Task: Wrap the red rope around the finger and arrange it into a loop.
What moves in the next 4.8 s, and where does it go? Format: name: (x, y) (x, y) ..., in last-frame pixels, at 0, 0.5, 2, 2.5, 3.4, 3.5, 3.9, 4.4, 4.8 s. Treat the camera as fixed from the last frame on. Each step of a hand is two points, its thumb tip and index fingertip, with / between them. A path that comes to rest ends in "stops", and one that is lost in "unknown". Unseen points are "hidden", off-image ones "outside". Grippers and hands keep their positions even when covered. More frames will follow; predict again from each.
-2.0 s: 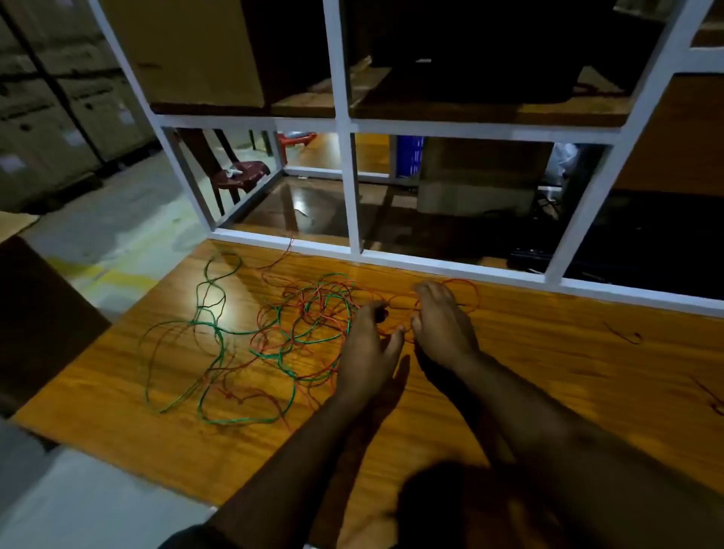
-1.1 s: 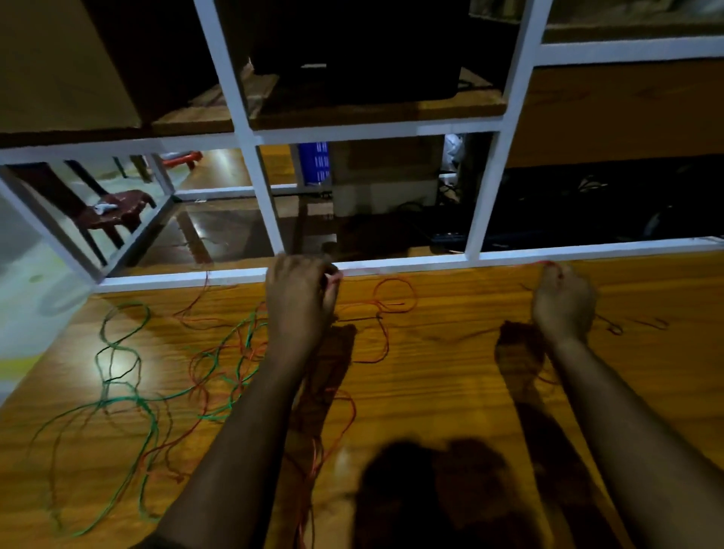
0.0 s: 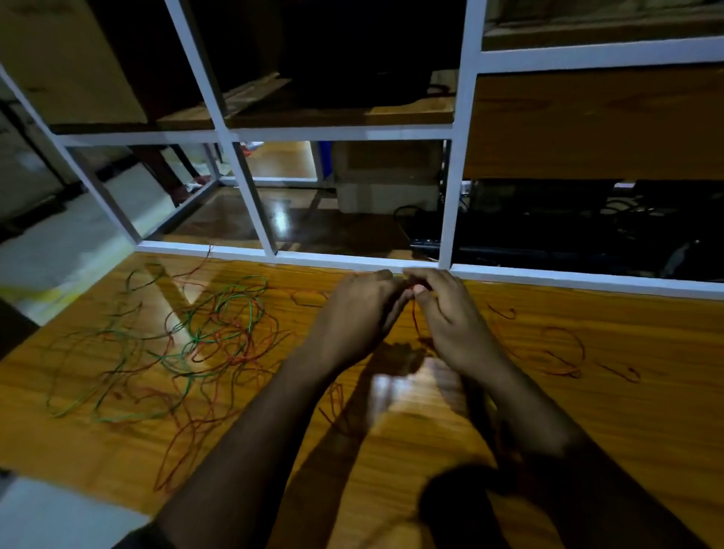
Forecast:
red rope: (415, 308) (425, 299) (380, 293) (403, 281) (389, 288) (384, 288) (381, 293) (385, 298) (389, 321)
left hand: (412, 290)/(410, 283) (376, 319)/(377, 317) (362, 306)/(365, 310) (364, 282)/(364, 300) (344, 309)/(366, 299) (337, 299)/(361, 285) (332, 276)/(351, 287) (369, 283)/(356, 305) (358, 239)/(366, 273)
right hand: (414, 284)/(400, 272) (527, 270)/(515, 284) (429, 276)/(431, 304) (480, 290)/(485, 294) (442, 257)/(435, 273) (452, 259)/(448, 276) (473, 261)/(471, 280) (469, 256)/(467, 277) (431, 309)/(421, 298)

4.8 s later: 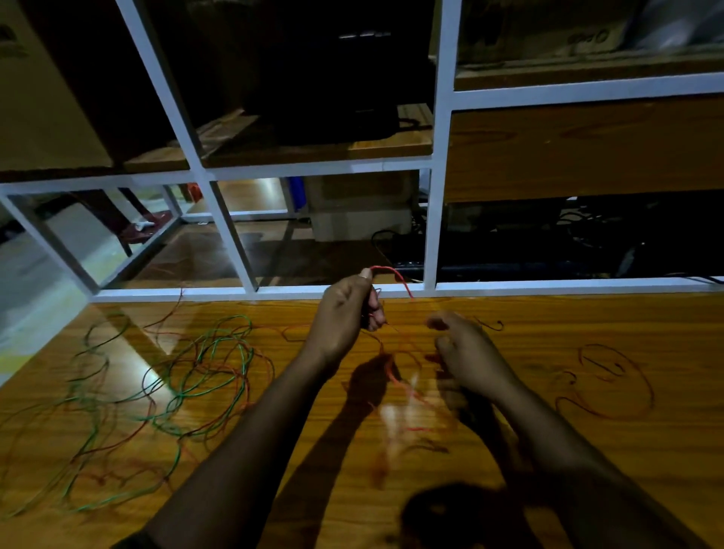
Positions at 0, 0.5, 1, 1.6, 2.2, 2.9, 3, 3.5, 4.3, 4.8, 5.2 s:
red rope: (405, 351) (433, 344) (430, 290) (429, 357) (423, 329) (424, 346) (414, 350) (464, 392) (428, 370) (395, 357) (395, 354)
left hand: (365, 272)/(376, 305) (355, 273)/(342, 305) (323, 321)/(321, 312) (402, 296)/(379, 316) (296, 293)/(294, 303) (256, 271)/(266, 293) (241, 279)/(252, 314) (384, 260)/(384, 267) (291, 302)/(296, 305) (385, 288)/(391, 249) (360, 272)/(363, 295)
right hand: (436, 332)/(424, 323) (467, 275)/(454, 274) (439, 271)/(444, 284) (405, 300)/(415, 314) (435, 277)/(426, 287) (439, 298)/(440, 294) (446, 290)/(444, 289) (402, 286)/(398, 296) (438, 274)/(438, 282) (391, 277)/(376, 273) (401, 276)/(384, 277)

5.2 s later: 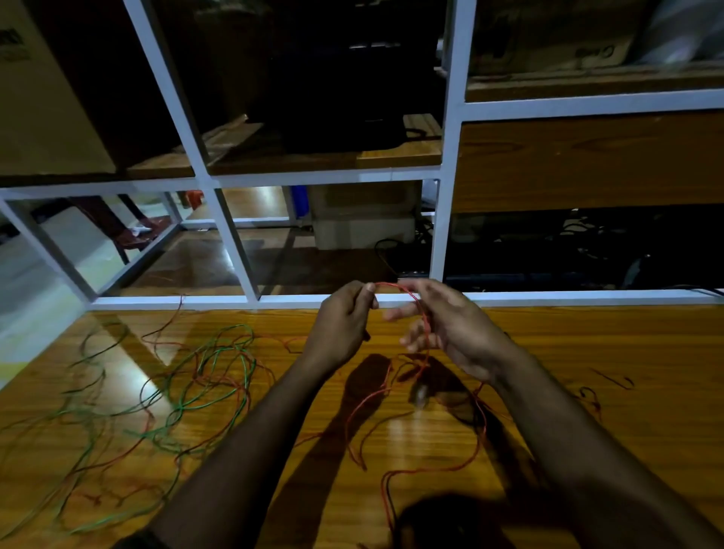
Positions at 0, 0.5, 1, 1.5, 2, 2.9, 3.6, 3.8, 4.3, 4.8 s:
red rope: (407, 368) (406, 368) (425, 391) (430, 382) (405, 390) (356, 317) (386, 332) (383, 335) (375, 380) (429, 385)
left hand: (370, 283)/(373, 306) (330, 262)/(343, 249) (375, 304)/(397, 313) (378, 300)/(400, 312) (349, 267)/(357, 281) (342, 266)/(367, 266) (373, 316)/(377, 347) (366, 312)/(367, 337) (332, 308)/(354, 316) (404, 354)/(420, 381)
right hand: (414, 288)/(395, 289) (405, 327)/(402, 348) (407, 294)/(408, 299) (416, 276)/(423, 284) (377, 336)/(382, 364) (398, 306)/(393, 333) (391, 324)/(400, 324) (407, 316)/(413, 328) (378, 403)/(390, 420) (436, 359)/(449, 372)

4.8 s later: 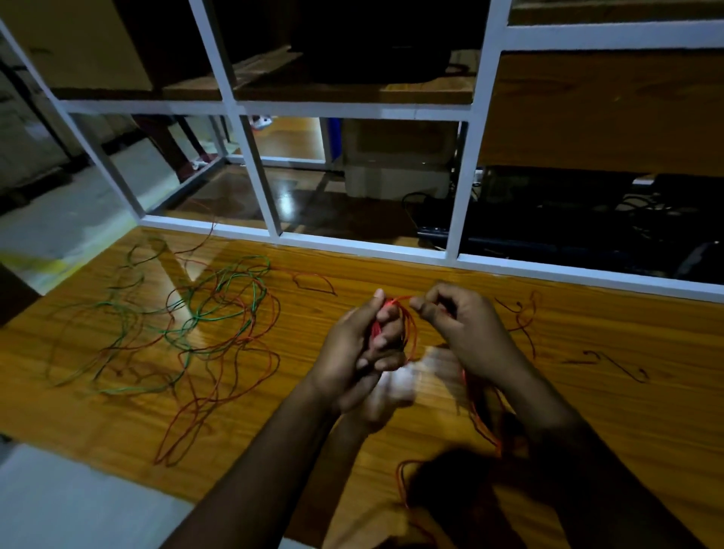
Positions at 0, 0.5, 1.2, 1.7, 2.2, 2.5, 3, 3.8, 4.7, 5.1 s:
red rope: (398, 326) (370, 312) (320, 267) (380, 302) (326, 267) (319, 271) (364, 289) (334, 256) (333, 243) (364, 270)
left hand: (379, 292)/(387, 319) (332, 279)/(340, 296) (301, 235)/(313, 229) (372, 286)/(374, 317) (321, 227)/(339, 220) (306, 224)/(331, 232) (350, 261)/(354, 282) (339, 245)/(360, 258) (338, 227)/(354, 235) (384, 269)/(363, 291)
right hand: (410, 303)/(423, 319) (432, 358)/(413, 361) (401, 305)/(388, 311) (390, 286)/(398, 289) (380, 304)/(378, 331) (341, 321)/(344, 340) (379, 257)/(404, 274) (358, 277)/(356, 299) (348, 299)/(353, 323) (381, 282)/(394, 284)

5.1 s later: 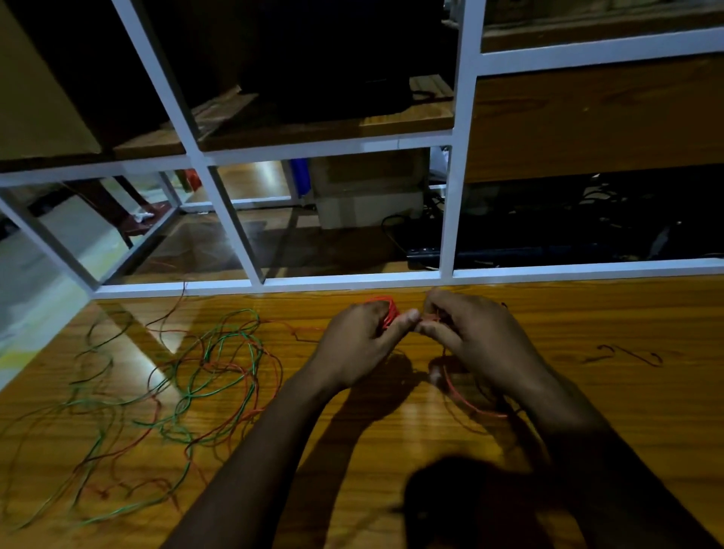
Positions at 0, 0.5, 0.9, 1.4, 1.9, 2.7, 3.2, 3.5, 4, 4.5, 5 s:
red rope: (390, 315) (384, 317) (361, 291) (352, 274) (354, 290) (315, 279) (313, 277) (333, 282) (338, 285) (298, 280) (275, 274)
left hand: (413, 311)/(390, 337) (367, 280)/(355, 309) (338, 259)/(352, 264) (374, 275)/(383, 280) (401, 319)/(380, 304) (361, 295)/(332, 284) (339, 271)/(329, 275) (358, 271)/(351, 280) (360, 278)/(354, 295) (321, 270)/(313, 280) (300, 258)/(296, 270)
right hand: (413, 326)/(426, 325) (416, 334)/(408, 342) (406, 345)/(408, 360) (374, 355)/(386, 370) (436, 310)/(418, 322) (475, 295)/(476, 313) (458, 308)/(467, 290) (401, 295)/(395, 291) (422, 280)/(419, 281) (540, 253)/(541, 256) (559, 264)/(559, 278)

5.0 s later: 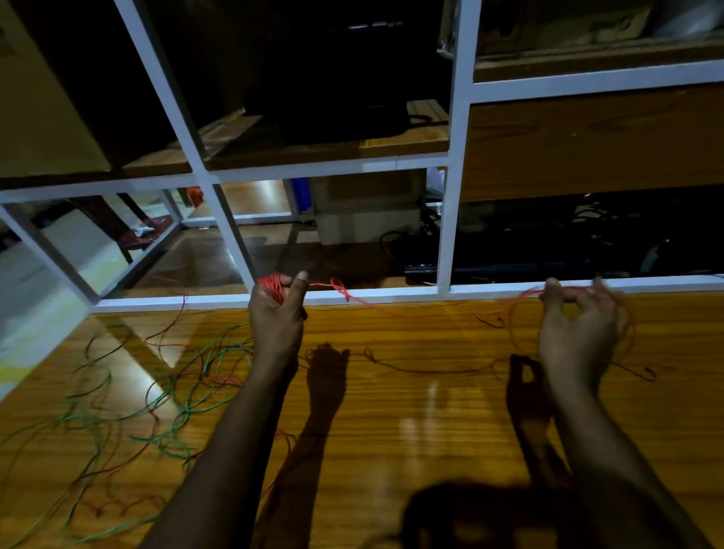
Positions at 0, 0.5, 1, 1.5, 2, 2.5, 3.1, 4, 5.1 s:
red rope: (277, 289) (318, 289) (335, 296) (334, 291) (318, 282) (250, 281) (347, 300) (372, 320) (359, 320)
left hand: (302, 273)/(297, 285) (344, 278)/(337, 289) (388, 314)/(359, 292) (388, 309)/(355, 282) (356, 309)/(343, 285) (299, 294)/(274, 277) (375, 304)/(359, 311) (384, 310)/(371, 332) (353, 277)/(353, 300)
right hand: (551, 280)/(551, 294) (420, 300)/(417, 302) (406, 286)/(407, 286) (410, 290)/(407, 293) (439, 320)/(443, 297) (578, 326)/(587, 327) (408, 318)/(408, 294) (419, 337)/(414, 278) (463, 265)/(451, 276)

